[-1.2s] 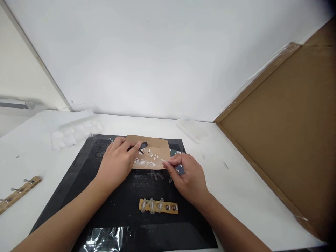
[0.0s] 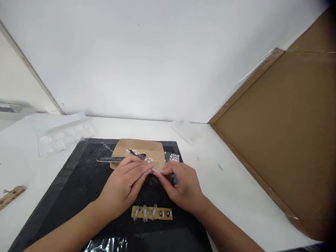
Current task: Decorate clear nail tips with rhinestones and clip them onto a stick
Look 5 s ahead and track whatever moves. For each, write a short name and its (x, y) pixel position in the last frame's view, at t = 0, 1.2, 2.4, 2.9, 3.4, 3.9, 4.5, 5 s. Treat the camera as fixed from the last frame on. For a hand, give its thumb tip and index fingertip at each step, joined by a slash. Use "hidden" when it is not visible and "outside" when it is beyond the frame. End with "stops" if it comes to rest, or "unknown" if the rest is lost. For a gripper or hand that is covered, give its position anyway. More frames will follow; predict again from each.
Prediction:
clear nail tip: (154, 170) (160, 189) (167, 216) (164, 215) (184, 207) (166, 212) (163, 213) (162, 213)
left hand: (147, 172)/(157, 167) (161, 188)/(160, 184) (160, 233)/(151, 215) (159, 251)/(151, 214) (158, 245)/(149, 214) (158, 247)/(149, 214) (160, 239)/(155, 215) (160, 232)/(159, 214)
right hand: (158, 173)/(165, 177) (156, 200)/(165, 186) (161, 227)/(171, 210) (160, 222)/(167, 207) (175, 215)/(182, 199) (159, 223)/(169, 207) (159, 220)/(167, 208) (159, 219)/(166, 207)

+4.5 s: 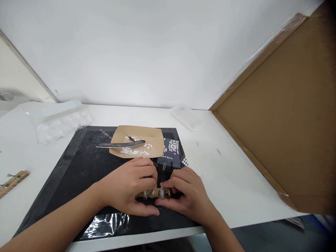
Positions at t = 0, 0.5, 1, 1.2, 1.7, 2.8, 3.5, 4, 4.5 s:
wooden nail holder stick: (153, 193) (153, 193) (153, 193) (153, 192) (153, 192) (161, 191) (152, 192) stops
left hand: (158, 213)/(154, 194) (158, 208)/(157, 193) (161, 200)/(162, 193) (163, 198)/(164, 193) (164, 195)/(165, 195) (165, 201)/(164, 199) (164, 203)/(165, 199) (166, 204)/(167, 199) (163, 197)/(163, 197)
right hand: (158, 198)/(166, 188) (158, 197)/(165, 188) (159, 196)/(167, 190) (158, 197)/(167, 190) (157, 203)/(168, 191) (166, 193)/(167, 188) stops

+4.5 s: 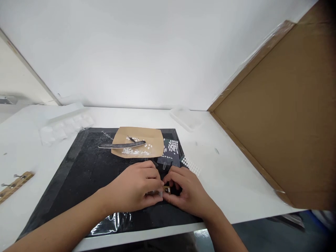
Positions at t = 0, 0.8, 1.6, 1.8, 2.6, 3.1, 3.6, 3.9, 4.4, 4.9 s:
clear nail tip: (161, 194) hidden hidden hidden (159, 189) hidden hidden hidden (161, 182) (162, 182)
small metal nail tip stand: hidden hidden hidden hidden hidden (160, 186) (162, 181) (165, 179) stops
wooden nail holder stick: (154, 192) (165, 189) (165, 189) (165, 189) (153, 187) (152, 194) stops
left hand: (164, 195)/(164, 194) (164, 197)/(158, 197) (164, 198)/(160, 194) (163, 196)/(161, 193) (162, 197)/(162, 188) (164, 184)/(164, 182) (161, 177)/(162, 177) (162, 178)/(162, 178) (166, 181)/(165, 179) (165, 180)/(165, 180)
right hand: (165, 191)/(166, 186) (164, 190)/(164, 187) (163, 191)/(166, 188) (164, 190)/(166, 187) (164, 191)/(165, 186) (162, 190)/(162, 183) (162, 184)/(164, 184) (166, 182)/(165, 182) (169, 180)/(166, 184) (170, 179)/(166, 184)

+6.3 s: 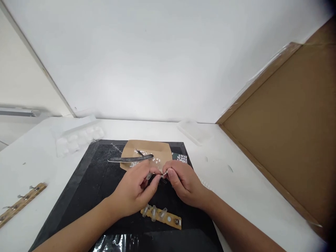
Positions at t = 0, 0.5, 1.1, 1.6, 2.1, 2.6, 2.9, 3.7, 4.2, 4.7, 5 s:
clear nail tip: (150, 176) (148, 180) (145, 186) (144, 184) (140, 184) hidden hidden hidden hidden hidden hidden
small metal nail tip stand: (164, 174) (163, 175) (164, 181) (163, 180) (158, 186) (161, 176) (164, 168) (164, 163) (163, 167) (162, 178) (162, 178)
left hand: (157, 178)/(160, 175) (160, 179)/(163, 175) (161, 186)/(162, 187) (158, 185)/(164, 185) (154, 189)/(156, 193) (152, 179)/(157, 180) (147, 169)/(155, 164) (142, 163)/(148, 159) (152, 174)/(159, 162) (156, 179)/(162, 175) (156, 177)/(161, 175)
right hand: (168, 170)/(165, 178) (165, 171)/(164, 180) (167, 176)/(167, 185) (167, 179)/(162, 181) (161, 186)/(159, 186) (163, 177)/(162, 178) (167, 171)/(163, 168) (165, 168)/(162, 163) (167, 170)/(162, 166) (162, 180)/(163, 180) (161, 181)/(164, 183)

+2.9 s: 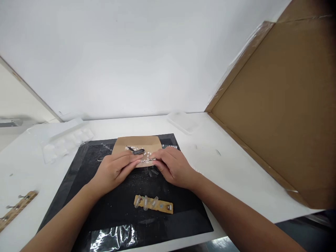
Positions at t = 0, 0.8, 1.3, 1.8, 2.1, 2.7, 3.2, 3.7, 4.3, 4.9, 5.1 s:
small metal nail tip stand: (152, 160) (151, 156) (151, 159) (149, 169) (149, 170) (150, 167) (150, 167) (151, 164) stops
left hand: (136, 163)/(143, 157) (132, 158)/(138, 154) (140, 167)/(145, 155) (143, 171)/(148, 166) (143, 169)/(148, 167) (144, 166)/(149, 165) (141, 166)/(146, 165) (139, 165)/(144, 161) (138, 165)/(145, 161) (137, 163)/(143, 160) (137, 162)/(142, 159)
right hand: (154, 162)/(151, 160) (153, 160)/(150, 156) (154, 161)/(149, 159) (150, 171)/(151, 172) (150, 173)/(153, 174) (150, 170)/(151, 171) (150, 169)/(151, 170) (152, 165)/(152, 165) (153, 165)/(151, 166) stops

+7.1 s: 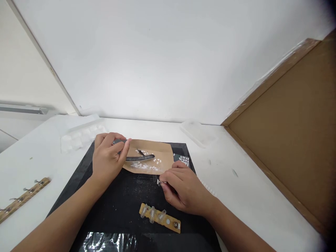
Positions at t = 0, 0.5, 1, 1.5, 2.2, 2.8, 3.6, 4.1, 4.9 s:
dark grey nail file: (134, 158) (134, 158) (134, 158) (141, 158) (140, 154) (136, 154) (137, 154) (144, 155) (148, 155)
left hand: (129, 142)/(126, 152) (135, 147)/(139, 144) (135, 150)/(140, 145) (138, 159)/(138, 159) (139, 162)/(138, 159) (137, 163)/(137, 161) (136, 159)/(135, 161) (139, 155)/(139, 155) (141, 158)/(148, 153)
right hand: (164, 184)/(163, 186) (163, 184)/(163, 187) (163, 184)/(162, 187) (164, 184)/(162, 185) (163, 185)/(161, 186) (163, 184)/(161, 186) (163, 184)/(162, 186) (161, 177)/(160, 175) (161, 183)/(159, 185)

